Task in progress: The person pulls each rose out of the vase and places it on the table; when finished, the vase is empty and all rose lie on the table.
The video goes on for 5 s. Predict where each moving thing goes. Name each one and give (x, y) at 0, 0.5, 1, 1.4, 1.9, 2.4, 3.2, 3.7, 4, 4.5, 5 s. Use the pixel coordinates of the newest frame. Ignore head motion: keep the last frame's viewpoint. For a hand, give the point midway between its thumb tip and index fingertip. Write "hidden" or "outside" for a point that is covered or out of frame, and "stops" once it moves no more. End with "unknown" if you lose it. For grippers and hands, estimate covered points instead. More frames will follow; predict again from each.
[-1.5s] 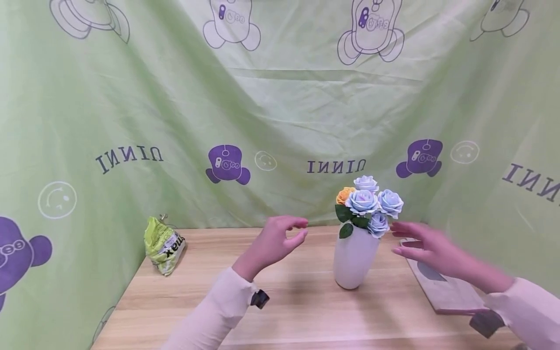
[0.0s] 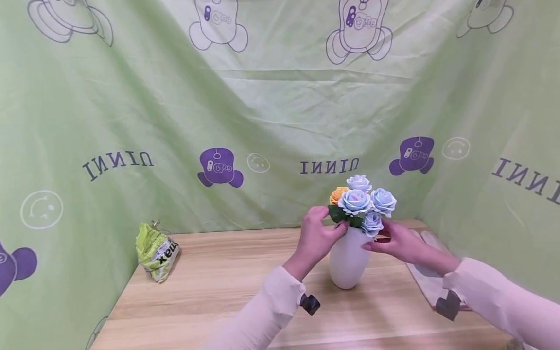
light blue rose: (355, 202) (355, 202) (356, 197) (361, 194) (366, 191) (360, 188) (356, 179) (356, 167) (357, 165) (357, 155) (359, 146)
left hand: (346, 218) (352, 220) (357, 216) (359, 209) (364, 206) (360, 203) (356, 194) (357, 183) (357, 181) (357, 171) (360, 163)

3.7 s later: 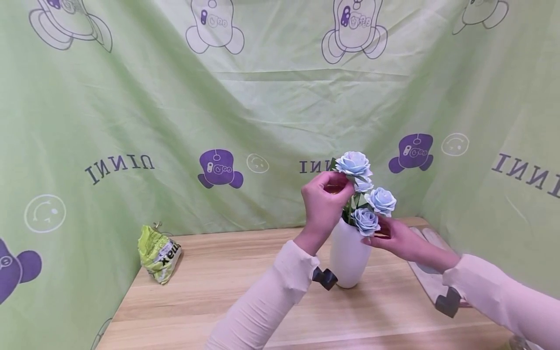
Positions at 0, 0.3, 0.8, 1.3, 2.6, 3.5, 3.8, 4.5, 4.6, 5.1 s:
light blue rose: (353, 165) (355, 163) (354, 153) (357, 145) (360, 112) (347, 101) (334, 105) (308, 137) (306, 148) (301, 190)
left hand: (354, 181) (354, 179) (354, 169) (356, 161) (360, 134) (346, 123) (335, 125) (312, 151) (311, 160) (306, 202)

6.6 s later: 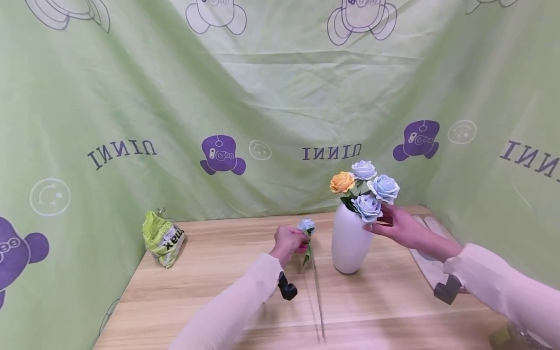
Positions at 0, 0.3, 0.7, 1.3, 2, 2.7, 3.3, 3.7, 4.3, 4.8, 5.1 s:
light blue rose: (306, 227) (307, 230) (306, 232) (311, 238) stops
orange rose: (342, 182) (342, 182) (342, 182) (342, 182) (342, 182) (342, 182) (350, 183) (349, 178) (352, 175) (354, 180) (350, 174)
left hand: (308, 239) (308, 244) (306, 245) (302, 246) (330, 212) (343, 196) (348, 191) (347, 187) (348, 185) (356, 189) (353, 184)

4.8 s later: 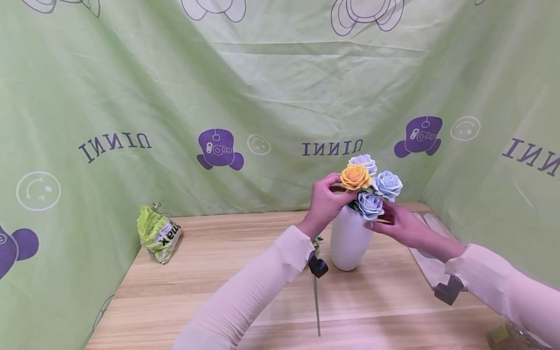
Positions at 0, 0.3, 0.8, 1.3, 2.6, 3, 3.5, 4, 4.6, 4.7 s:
orange rose: (355, 177) (352, 171) (350, 159) (347, 152) (358, 128) (364, 115) (362, 101) (360, 80) (363, 55) (362, 55)
left hand: (358, 187) (355, 182) (353, 171) (351, 167) (359, 145) (363, 134) (362, 122) (361, 101) (364, 80) (364, 79)

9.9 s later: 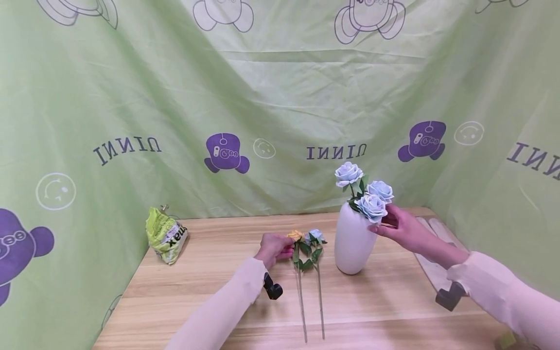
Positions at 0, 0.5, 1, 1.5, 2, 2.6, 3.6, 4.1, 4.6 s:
orange rose: (295, 236) (301, 268) stops
light blue rose: (348, 174) (348, 174) (348, 174) (348, 174) (348, 174) (349, 174) (349, 164) (348, 157) (348, 151)
left hand: (294, 243) (298, 236) (327, 213) (336, 200) (349, 190) (353, 186) (351, 178) (349, 172) (349, 167)

